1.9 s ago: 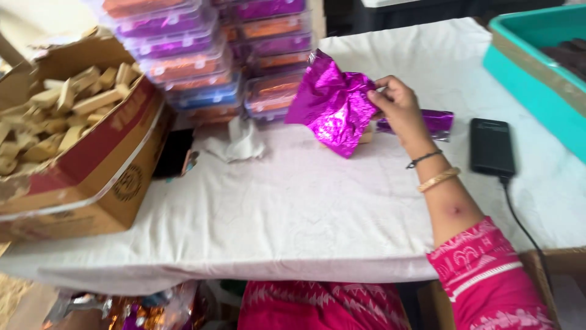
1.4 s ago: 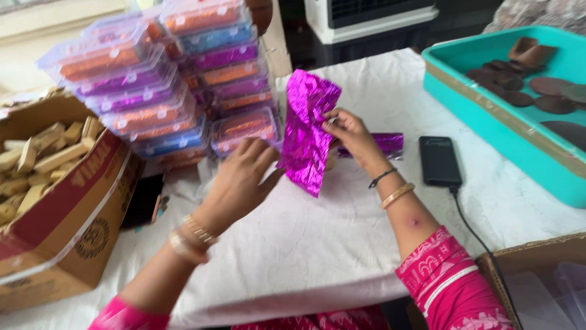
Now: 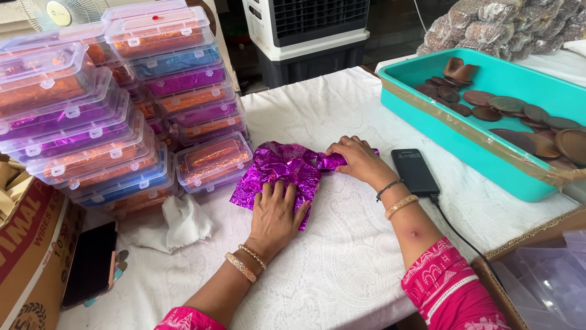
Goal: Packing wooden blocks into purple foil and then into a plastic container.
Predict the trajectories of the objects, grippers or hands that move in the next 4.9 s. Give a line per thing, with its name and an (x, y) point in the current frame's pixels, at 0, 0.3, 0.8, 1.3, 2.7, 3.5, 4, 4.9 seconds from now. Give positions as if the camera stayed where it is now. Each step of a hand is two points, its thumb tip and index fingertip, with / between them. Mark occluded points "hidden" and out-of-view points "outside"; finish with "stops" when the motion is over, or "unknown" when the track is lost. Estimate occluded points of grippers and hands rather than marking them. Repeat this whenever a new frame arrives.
purple foil sheet: (282, 172) (282, 183) (273, 179) (262, 207) (262, 236) (289, 187) (290, 202) (295, 217)
bunch of wooden blocks: hidden hidden (314, 196) (300, 201) (306, 193) (322, 120) (298, 154) (291, 192)
left hand: (308, 203)/(291, 186) (305, 202)/(292, 194) (289, 198)/(280, 178) (259, 199)/(253, 196) (267, 217)/(264, 205) (259, 185)/(269, 177) (258, 190)/(261, 187) (275, 210)/(272, 185)
right hand: (337, 173)/(329, 155) (318, 180)/(318, 172) (299, 196)/(292, 165) (305, 188)/(295, 177) (322, 204)/(311, 186) (329, 141)/(323, 130) (310, 163)/(302, 150) (299, 190)/(293, 180)

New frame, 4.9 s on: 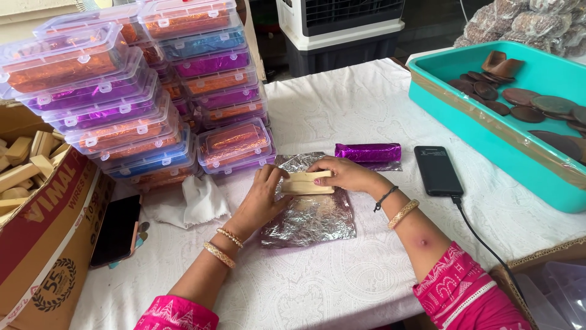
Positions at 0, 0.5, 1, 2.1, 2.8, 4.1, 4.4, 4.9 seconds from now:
bunch of wooden blocks: (307, 183) (309, 184) (309, 189) (306, 197) (307, 196) hidden hidden hidden
left hand: (290, 200)/(288, 175) (293, 202)/(289, 172) (294, 204)/(291, 179) (272, 197)/(278, 169) (269, 191)/(283, 175) (295, 210)/(289, 196) (296, 211)/(290, 195) (285, 215)/(288, 196)
right hand: (315, 183)/(309, 172) (326, 201)/(310, 170) (330, 204)/(316, 178) (331, 209)/(318, 185) (311, 175)/(309, 138) (337, 211)/(330, 201) (311, 194)/(309, 181) (323, 209)/(309, 184)

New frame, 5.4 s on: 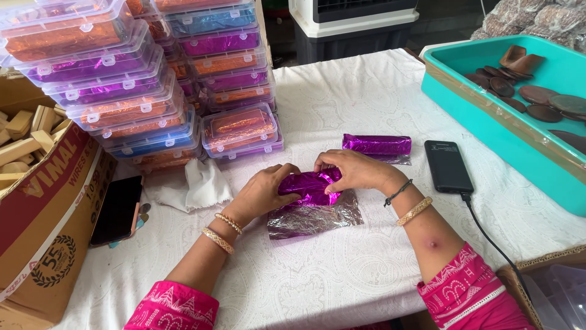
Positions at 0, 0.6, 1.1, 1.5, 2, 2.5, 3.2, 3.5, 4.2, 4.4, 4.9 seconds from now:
left hand: (299, 199)/(298, 173) (294, 202)/(299, 173) (293, 201)/(299, 174) (294, 201)/(299, 176) (290, 202)/(297, 174) (314, 242)/(316, 223) (304, 235)/(316, 220) (306, 218)/(307, 210) (311, 227)/(312, 216) (310, 234)/(308, 230) (305, 231)/(308, 228)
right hand: (327, 195)/(319, 173) (336, 195)/(320, 173) (339, 195)/(322, 171) (334, 191)/(322, 170) (328, 195)/(319, 184) stops

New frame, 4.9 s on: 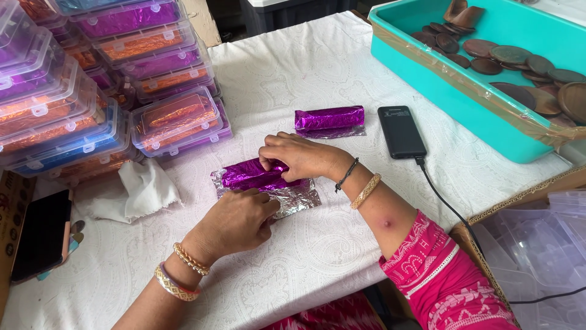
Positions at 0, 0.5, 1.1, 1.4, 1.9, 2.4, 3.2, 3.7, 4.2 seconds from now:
purple foil sheet: (266, 183) (263, 182) (262, 183) (254, 172) (265, 172) (262, 171) (264, 172) (264, 173) (269, 172)
left hand: (261, 221)/(264, 217) (261, 223)/(263, 218) (266, 222)/(268, 213) (262, 199)/(258, 195) (248, 167)/(241, 167) (259, 177)/(245, 165) (248, 167)/(237, 164) (244, 164)/(236, 162) (251, 173)/(247, 166)
right hand: (285, 179)/(273, 169) (286, 178)/(272, 169) (284, 178)/(272, 168) (282, 179)/(270, 167) (265, 169)/(274, 167) (271, 173)/(277, 161) (270, 169)/(273, 159) (273, 161)/(272, 155) (274, 161)/(276, 155)

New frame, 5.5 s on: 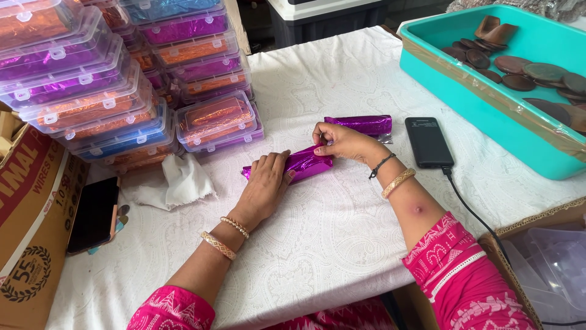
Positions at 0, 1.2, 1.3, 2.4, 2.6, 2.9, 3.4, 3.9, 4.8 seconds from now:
purple foil sheet: (295, 165) (295, 167) (295, 166) (290, 174) (290, 175) (292, 170) (288, 150) stops
left hand: (295, 173)/(288, 152) (293, 174)/(285, 161) (294, 175)/(285, 161) (277, 185)/(286, 164) (276, 187)/(286, 165) (278, 184)/(281, 165) (269, 172)/(279, 163) (270, 170)/(283, 158) (276, 186)/(275, 181)
right hand: (313, 153)/(316, 146) (316, 156)/(318, 145) (319, 154)/(318, 143) (302, 172)/(297, 161) (304, 176)/(295, 161) (310, 177)/(295, 156) (306, 151)/(295, 138) (303, 154)/(295, 138) (307, 140)/(308, 135)

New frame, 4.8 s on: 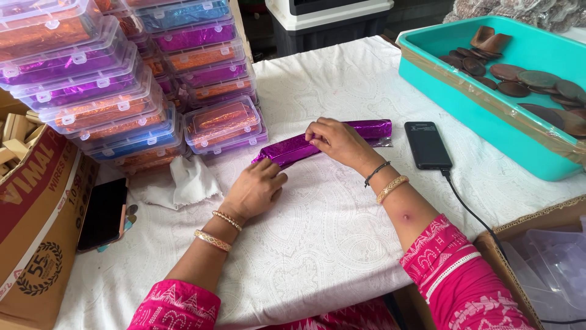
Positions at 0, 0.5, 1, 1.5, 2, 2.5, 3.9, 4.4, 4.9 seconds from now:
clear plastic container: hidden hidden hidden hidden outside outside outside (468, 194) (283, 158)
left hand: (280, 188)/(279, 183) (282, 193)/(281, 190) (282, 195)/(282, 191) (282, 195)/(285, 189) (282, 190)/(282, 187) (277, 185)/(279, 185) (269, 186)/(270, 184) (275, 182)/(274, 181) (251, 173)/(251, 169)
right hand: (310, 143)/(311, 139) (308, 167)/(310, 162) (309, 172)/(309, 163) (315, 183)/(313, 169) (333, 251)/(337, 227) (454, 262)/(445, 250) outside unknown

